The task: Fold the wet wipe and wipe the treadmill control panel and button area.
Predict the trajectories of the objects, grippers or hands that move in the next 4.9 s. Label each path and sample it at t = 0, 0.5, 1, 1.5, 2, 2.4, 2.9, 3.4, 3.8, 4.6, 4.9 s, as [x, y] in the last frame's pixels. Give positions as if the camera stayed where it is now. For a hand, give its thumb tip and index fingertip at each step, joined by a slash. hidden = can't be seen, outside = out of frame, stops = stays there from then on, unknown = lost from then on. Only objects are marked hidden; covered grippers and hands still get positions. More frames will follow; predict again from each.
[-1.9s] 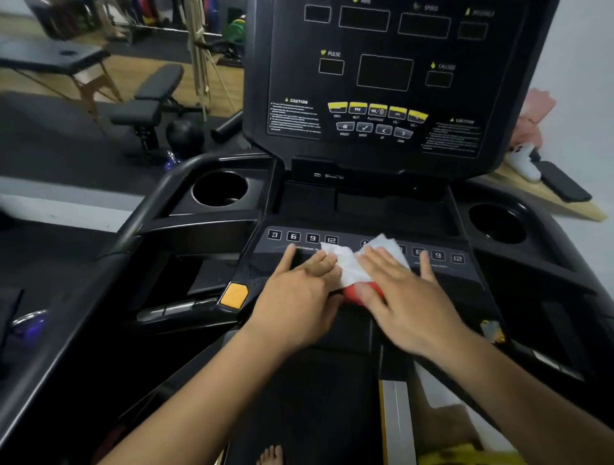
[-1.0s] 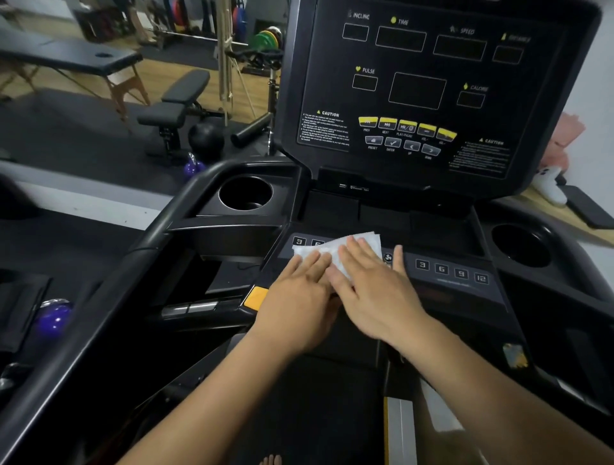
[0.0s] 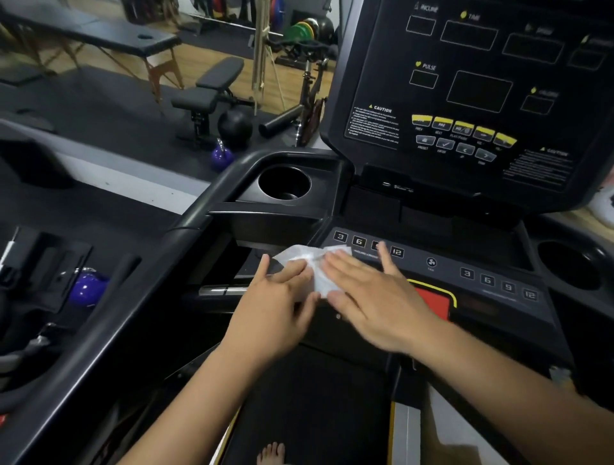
white wet wipe: [315, 262] [310, 254] [315, 248] [303, 258] [299, 259] [302, 254] [324, 241] [342, 227] [351, 226] [319, 255] [336, 214]
left hand: [315, 291]/[314, 280] [290, 280]/[298, 269] [276, 269]/[299, 263] [290, 255]/[304, 245] [288, 261]/[286, 269] [311, 296]/[301, 263] [327, 291]/[314, 277] [337, 260]/[332, 261] [340, 253]/[341, 243] [317, 260]/[307, 275] [344, 238]/[339, 218]
right hand: [330, 289]/[319, 252] [328, 275]/[321, 242] [322, 279]/[326, 238] [299, 319]/[300, 276] [299, 301]/[295, 262] [333, 290]/[317, 257] [352, 263]/[336, 239] [361, 254]/[344, 231] [377, 265]/[359, 231] [333, 311]/[318, 272] [348, 247]/[336, 221]

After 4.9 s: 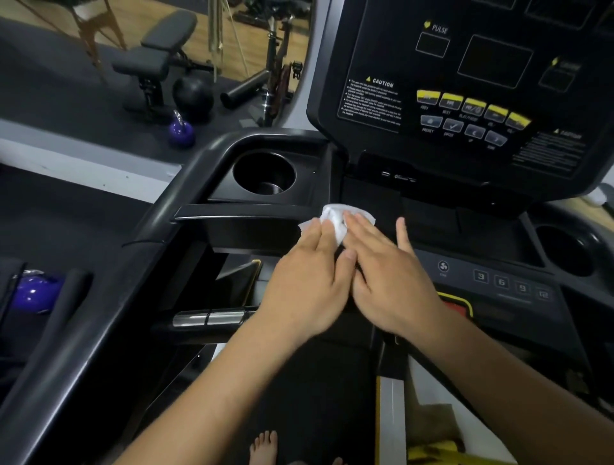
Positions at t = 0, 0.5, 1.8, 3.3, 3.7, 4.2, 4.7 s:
white wet wipe: [336, 218] [353, 211] [379, 223] [494, 244] [376, 210] stops
left hand: [350, 248]/[338, 221] [364, 234]/[351, 212] [381, 241]/[360, 222] [496, 268]/[485, 247] [390, 234]/[379, 212] [384, 225]/[372, 209] [390, 231]/[376, 210]
right hand: [355, 260]/[335, 225] [362, 259]/[350, 225] [382, 246]/[380, 218] [520, 251]/[495, 266] [387, 222]/[377, 220] [382, 217]/[376, 217] [397, 219]/[390, 222]

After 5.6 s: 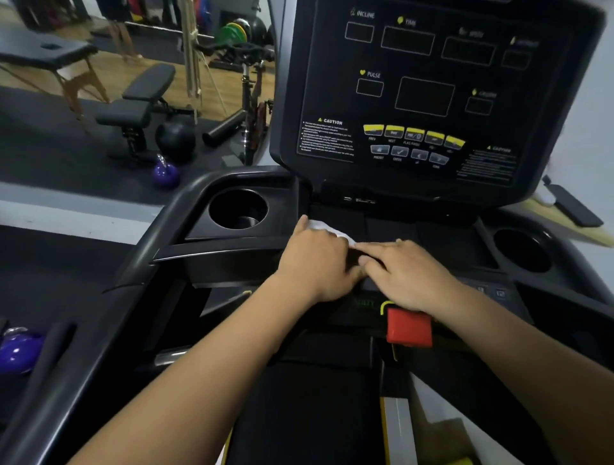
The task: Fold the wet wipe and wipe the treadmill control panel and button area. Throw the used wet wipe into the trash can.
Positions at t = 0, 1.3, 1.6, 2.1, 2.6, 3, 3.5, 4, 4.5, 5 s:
white wet wipe: [331, 232] [340, 238] [341, 225] [357, 233] [482, 309] outside hidden hidden hidden hidden
left hand: [368, 263]/[352, 253] [336, 250]/[341, 239] [328, 224]/[334, 214] [322, 215]/[328, 224] [443, 280]/[458, 289] outside unknown
right hand: [362, 255]/[351, 244] [345, 250]/[338, 244] [346, 232]/[349, 236] [397, 236]/[385, 241] [534, 318]/[516, 316] outside unknown

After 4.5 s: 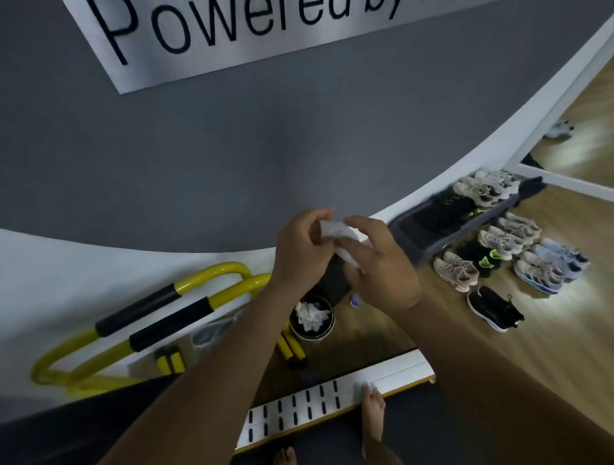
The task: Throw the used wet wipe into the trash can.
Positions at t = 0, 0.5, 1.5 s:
white wet wipe: [342, 237] [359, 229] [312, 299]
left hand: [336, 231]/[332, 210] [353, 239]/[353, 233] [307, 306]/[306, 301]
right hand: [345, 243]/[339, 232] [374, 228]/[372, 224] [324, 308]/[319, 303]

